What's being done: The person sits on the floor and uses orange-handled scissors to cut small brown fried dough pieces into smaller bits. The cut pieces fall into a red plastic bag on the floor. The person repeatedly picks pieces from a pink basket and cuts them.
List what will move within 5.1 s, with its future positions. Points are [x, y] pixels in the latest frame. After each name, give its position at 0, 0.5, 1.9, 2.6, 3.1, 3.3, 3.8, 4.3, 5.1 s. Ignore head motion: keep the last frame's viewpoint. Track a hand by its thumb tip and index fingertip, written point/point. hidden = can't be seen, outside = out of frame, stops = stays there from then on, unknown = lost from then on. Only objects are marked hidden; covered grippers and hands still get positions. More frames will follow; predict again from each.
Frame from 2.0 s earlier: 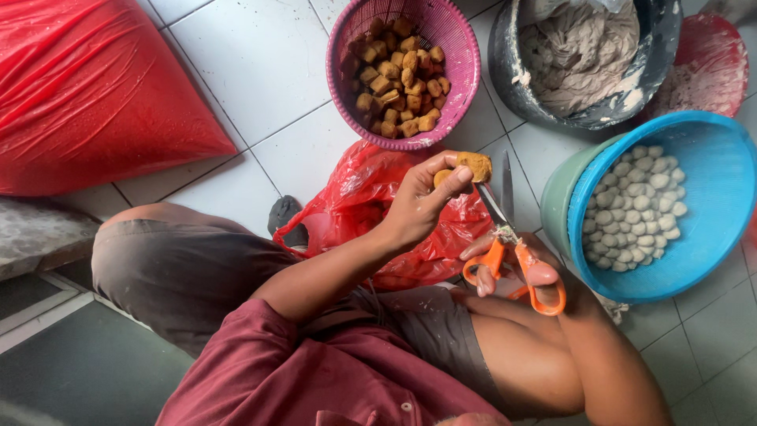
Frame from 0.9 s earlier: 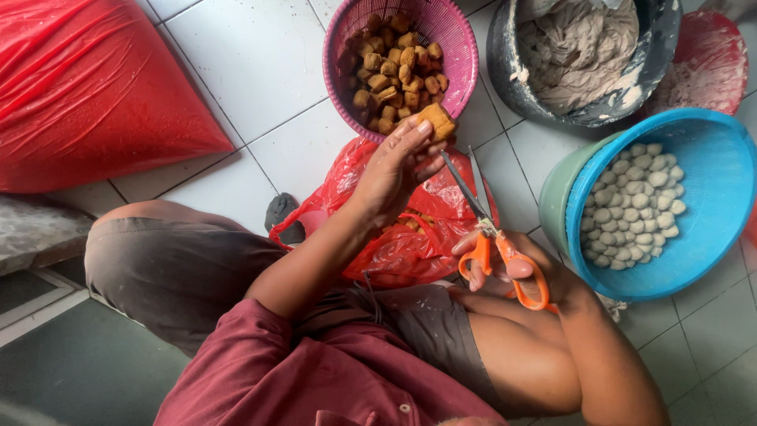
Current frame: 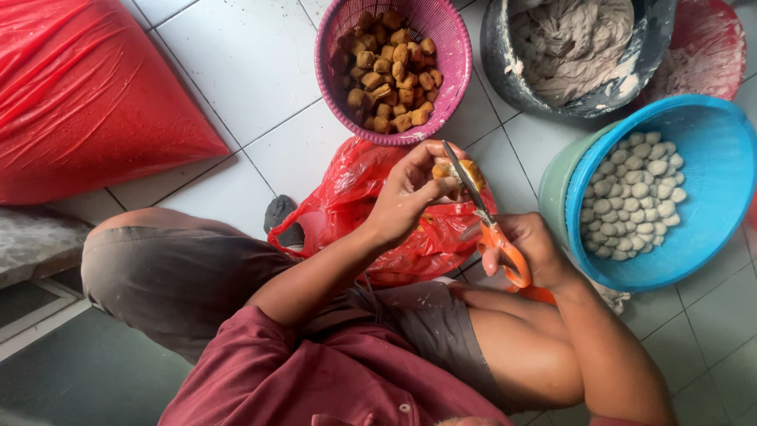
orange-handled scissors: [491, 227] [492, 214] [507, 209] [486, 226] [508, 205] [480, 222] [487, 231] [512, 204] [496, 196]
brown fried dough piece: [461, 176] [430, 149] hidden hidden hidden hidden hidden hidden hidden
brown fried dough piece: hidden hidden hidden hidden [412, 119] [423, 117] [456, 167] [388, 91] hidden
left hand: [452, 182]/[459, 156] [418, 144]/[417, 141] [408, 224]/[414, 219] [434, 156]/[447, 145] [401, 115]/[422, 99] [406, 116]/[428, 98] [448, 171]/[458, 164] [407, 143]/[403, 133] [411, 223]/[407, 216]
right hand: [491, 246]/[471, 238] [490, 242]/[473, 230] [505, 241]/[498, 241] [514, 259]/[457, 248] [512, 241]/[488, 234] [509, 260]/[455, 249] [512, 272]/[455, 249] [507, 238]/[497, 233] [490, 225]/[479, 226]

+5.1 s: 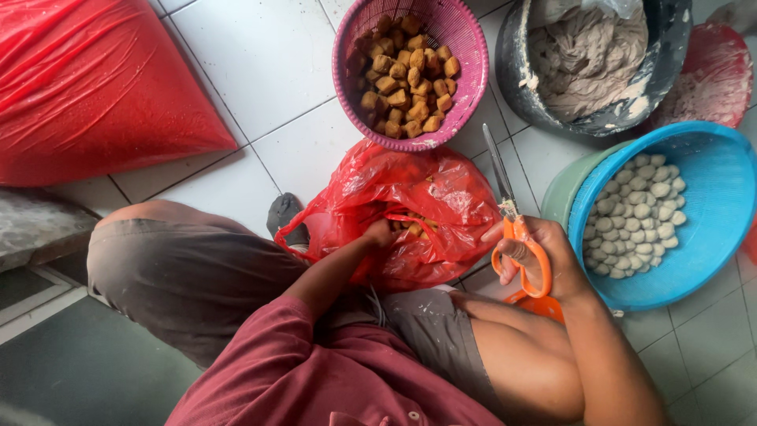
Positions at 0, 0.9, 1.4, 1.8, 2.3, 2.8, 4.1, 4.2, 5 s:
orange-handled scissors: [511, 214] [516, 215] [502, 226] [496, 244] [503, 230] [499, 232] [546, 250] [550, 249] [516, 239]
brown fried dough piece: hidden hidden [446, 138] [449, 149] [471, 182] hidden hidden hidden hidden
brown fried dough piece: hidden hidden [422, 146] [418, 152] [443, 181] [428, 147] hidden hidden hidden
left hand: [417, 231]/[413, 224] [403, 242]/[405, 240] [442, 151]/[450, 135] [438, 152]/[451, 141] [467, 180]/[470, 177] [421, 141]/[438, 135] unknown
right hand: [503, 243]/[491, 241] [506, 240]/[495, 240] [514, 263]/[482, 250] [523, 281]/[472, 267] [510, 254]/[491, 255] [512, 266]/[476, 256] [555, 267]/[522, 276] [556, 274]/[524, 278] [519, 273]/[501, 265]

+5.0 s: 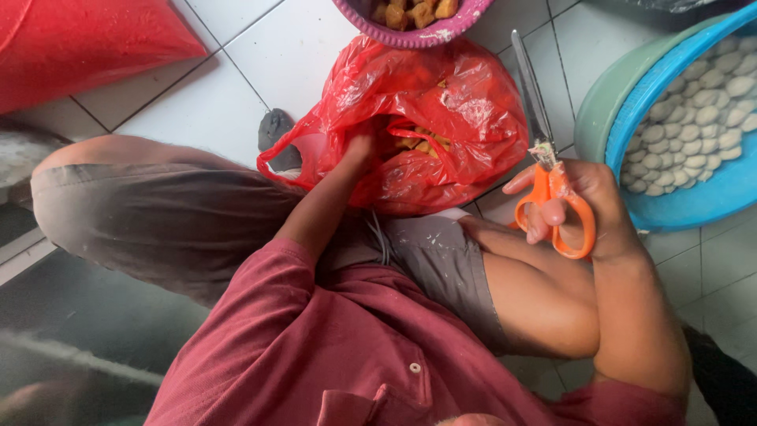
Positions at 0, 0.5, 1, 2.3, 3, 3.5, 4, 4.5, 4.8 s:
orange-handled scissors: [545, 159] [549, 151] [521, 178] [560, 171] [544, 179] [531, 168] [530, 166] [529, 164] [561, 131]
brown fried dough piece: hidden hidden hidden hidden hidden [472, 112] [449, 45] [496, 121] outside
brown fried dough piece: hidden hidden hidden hidden hidden hidden [416, 68] [460, 117] [482, 117]
left hand: [385, 104]/[410, 104] [427, 145]/[436, 138] [441, 39]/[463, 2] [418, 110]/[408, 102] [413, 169]/[413, 143] [465, 136]/[470, 118] [459, 62]/[485, 22] [501, 130]/[511, 113] [489, 39]/[476, 14]
right hand: [543, 201]/[522, 190] [549, 197]/[521, 180] [555, 226]/[486, 196] [550, 207]/[533, 200] [536, 218]/[526, 212] [528, 197]/[508, 186] [555, 213]/[495, 188] [543, 212]/[500, 189] [534, 169]/[534, 167]

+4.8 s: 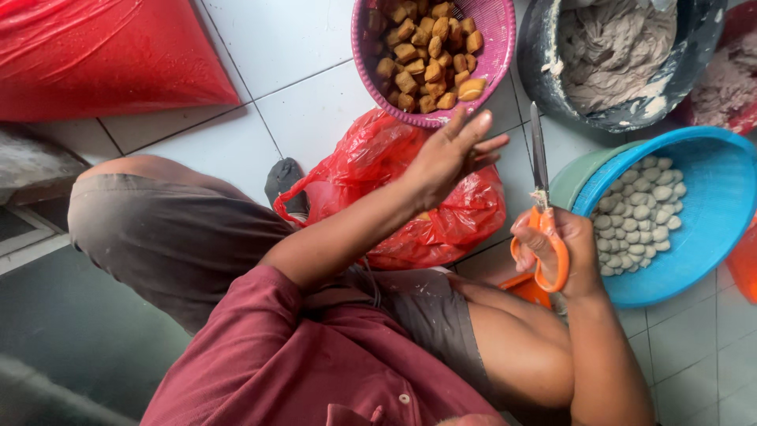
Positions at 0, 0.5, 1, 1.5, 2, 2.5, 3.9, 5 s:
orange-handled scissors: [542, 204] [560, 193] [515, 232] [514, 236] [560, 227] [539, 237] [526, 213] [554, 196]
brown fried dough piece: [482, 185] [513, 188] [467, 117] [500, 194] hidden hidden hidden hidden
brown fried dough piece: hidden hidden hidden hidden hidden hidden [479, 231] [502, 179]
left hand: [489, 130]/[475, 111] [513, 191]/[519, 179] [457, 120]/[476, 98] [497, 206]/[500, 191] [415, 178]/[427, 187] [424, 231]/[415, 221] [470, 246]/[475, 230] [494, 187]/[498, 178]
right hand: [521, 231]/[520, 230] [536, 224]/[531, 224] [551, 276]/[490, 259] [515, 264]/[489, 258] [555, 251]/[523, 250] [545, 256]/[526, 238] [504, 241]/[506, 227] [517, 223]/[524, 210]

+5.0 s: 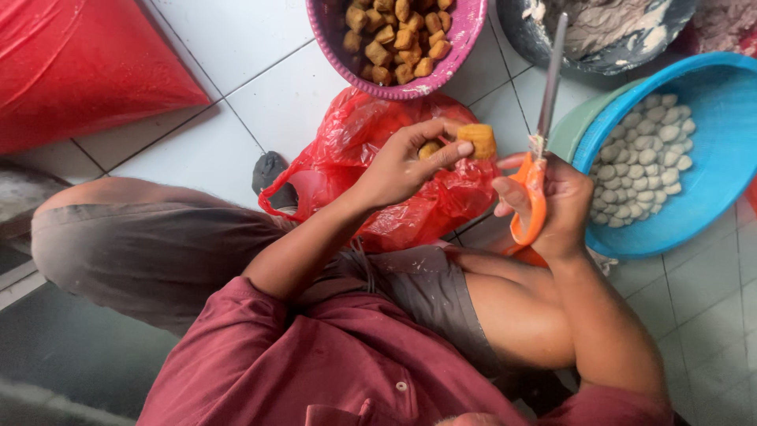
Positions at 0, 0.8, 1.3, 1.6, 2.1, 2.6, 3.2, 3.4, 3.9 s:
orange-handled scissors: [537, 151] [505, 200] [503, 174] [487, 192] [498, 193] [494, 182] [505, 173] [505, 170] [496, 174]
brown fried dough piece: [477, 141] [483, 157] hidden hidden hidden hidden hidden hidden hidden
brown fried dough piece: [431, 151] [433, 166] [428, 94] [414, 73] [461, 143] [451, 130] [399, 47] [386, 24] [386, 24]
left hand: [468, 151]/[474, 140] [468, 165]/[473, 158] [431, 99]/[435, 56] [414, 80]/[416, 32] [470, 160]/[469, 84] [434, 136]/[452, 69] [398, 63]/[396, 28] [408, 145]/[411, 167] [408, 197]/[392, 176]
right hand: [500, 185]/[508, 170] [525, 230]/[477, 224] [525, 219]/[477, 205] [496, 238]/[453, 218] [493, 222]/[480, 214] [490, 216]/[475, 201] [506, 203]/[486, 195] [505, 202]/[484, 196] [502, 200]/[477, 198]

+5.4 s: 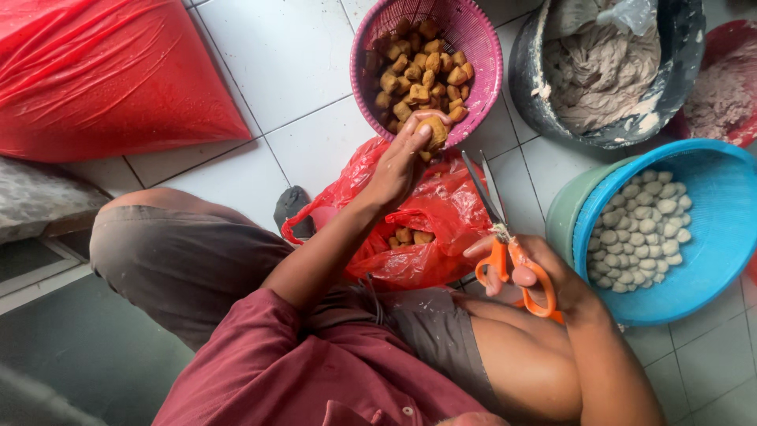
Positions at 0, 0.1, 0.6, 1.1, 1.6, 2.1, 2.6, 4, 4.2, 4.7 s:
orange-handled scissors: [500, 233] [498, 238] [497, 237] [505, 226] [496, 234] [513, 222] [509, 221] [507, 229] [488, 242] [492, 244]
brown fried dough piece: [432, 131] [430, 132] [471, 190] hidden hidden hidden hidden hidden hidden hidden
brown fried dough piece: hidden hidden hidden [447, 132] [471, 168] [401, 99] stops
brown fried dough piece: hidden hidden hidden hidden hidden hidden hidden hidden [431, 142] [457, 174]
left hand: [428, 127]/[447, 122] [424, 130]/[445, 119] [466, 188]/[479, 181] [440, 131]/[454, 109] [465, 166]/[470, 134] [448, 154]/[438, 134] [422, 253]/[413, 216] [459, 189]/[454, 211] [421, 127]/[449, 140] [444, 171]/[476, 167]
right hand: [518, 274]/[475, 255] [526, 279]/[470, 261] [521, 270]/[472, 258] [519, 259]/[480, 253] [509, 266]/[468, 253] [515, 248]/[496, 244] [508, 256]/[492, 247] [507, 261]/[485, 250] [512, 279]/[462, 261] [513, 281]/[462, 263]

